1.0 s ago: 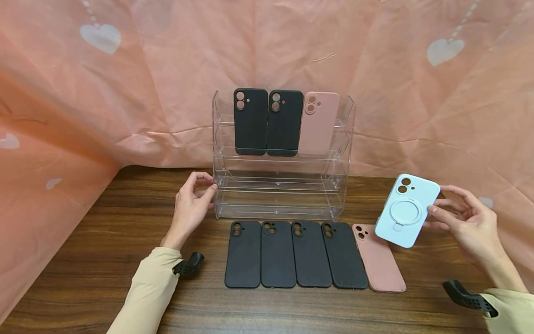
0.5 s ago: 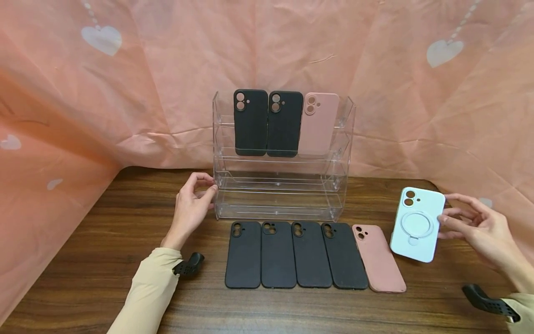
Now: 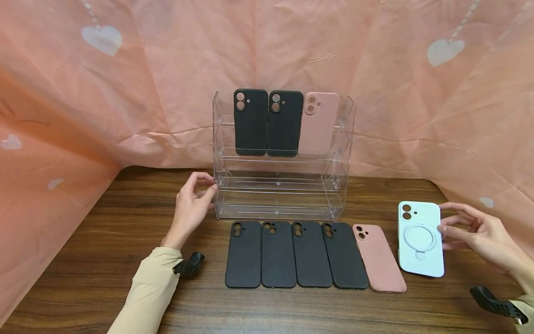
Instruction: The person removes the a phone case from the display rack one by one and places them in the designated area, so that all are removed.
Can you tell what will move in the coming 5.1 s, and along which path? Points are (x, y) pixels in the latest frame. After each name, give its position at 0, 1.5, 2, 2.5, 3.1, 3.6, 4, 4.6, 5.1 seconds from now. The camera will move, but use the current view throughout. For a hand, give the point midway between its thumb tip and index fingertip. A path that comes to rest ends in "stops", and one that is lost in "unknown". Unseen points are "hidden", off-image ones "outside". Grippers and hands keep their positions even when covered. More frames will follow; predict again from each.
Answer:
white phone case with ring stand: (421, 239) (412, 255) (412, 256) (413, 258) (413, 259) (413, 258) (413, 260) (414, 254) (414, 254)
right hand: (445, 219) (425, 233) unknown

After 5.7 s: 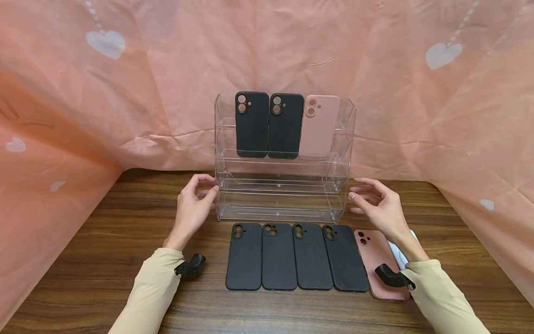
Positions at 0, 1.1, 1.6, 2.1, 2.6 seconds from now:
left hand: (221, 184) (226, 134) (239, 120) stops

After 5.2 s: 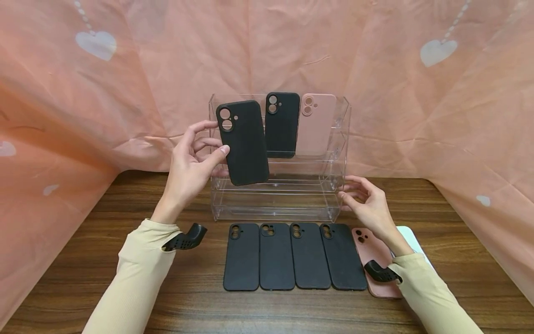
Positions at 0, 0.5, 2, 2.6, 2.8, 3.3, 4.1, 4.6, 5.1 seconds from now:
black phone case: (244, 143) (242, 178) (212, 231) (199, 243) (198, 248) (203, 254) (207, 255) stops
left hand: (228, 137) (226, 168) (202, 217) (192, 225) (191, 229) (198, 235) (204, 239) (205, 242) (201, 227)

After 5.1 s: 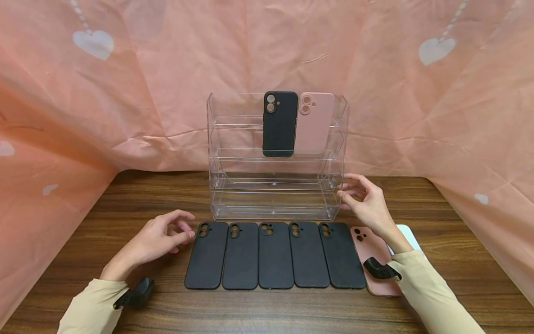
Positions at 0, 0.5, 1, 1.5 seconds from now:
left hand: (200, 226) (211, 179) (242, 142) (267, 123)

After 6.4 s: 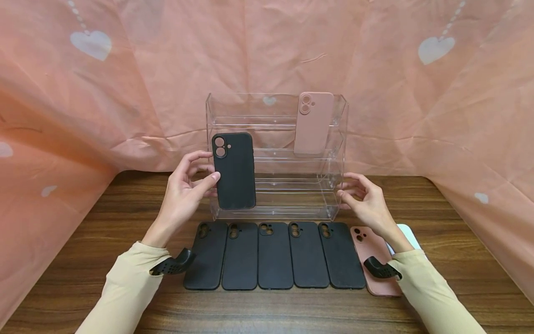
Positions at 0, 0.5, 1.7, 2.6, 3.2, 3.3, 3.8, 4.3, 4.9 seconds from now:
black phone case: (234, 171) (209, 190) (169, 223) (166, 246) (171, 253) (172, 254) (171, 255) (171, 256) (176, 264)
left hand: (220, 165) (196, 184) (160, 212) (160, 229) (167, 236) (168, 236) (167, 240) (167, 244) (176, 214)

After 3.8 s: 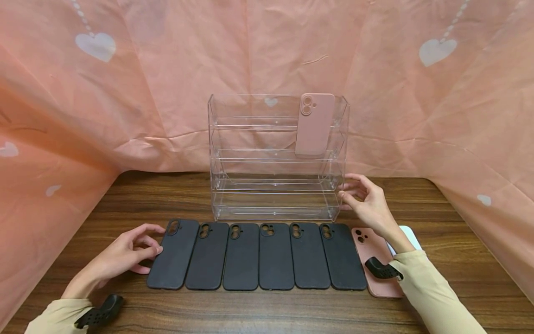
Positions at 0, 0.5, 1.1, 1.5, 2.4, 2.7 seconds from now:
left hand: (169, 240) (169, 243) (178, 213) (193, 192) (250, 158) (271, 141)

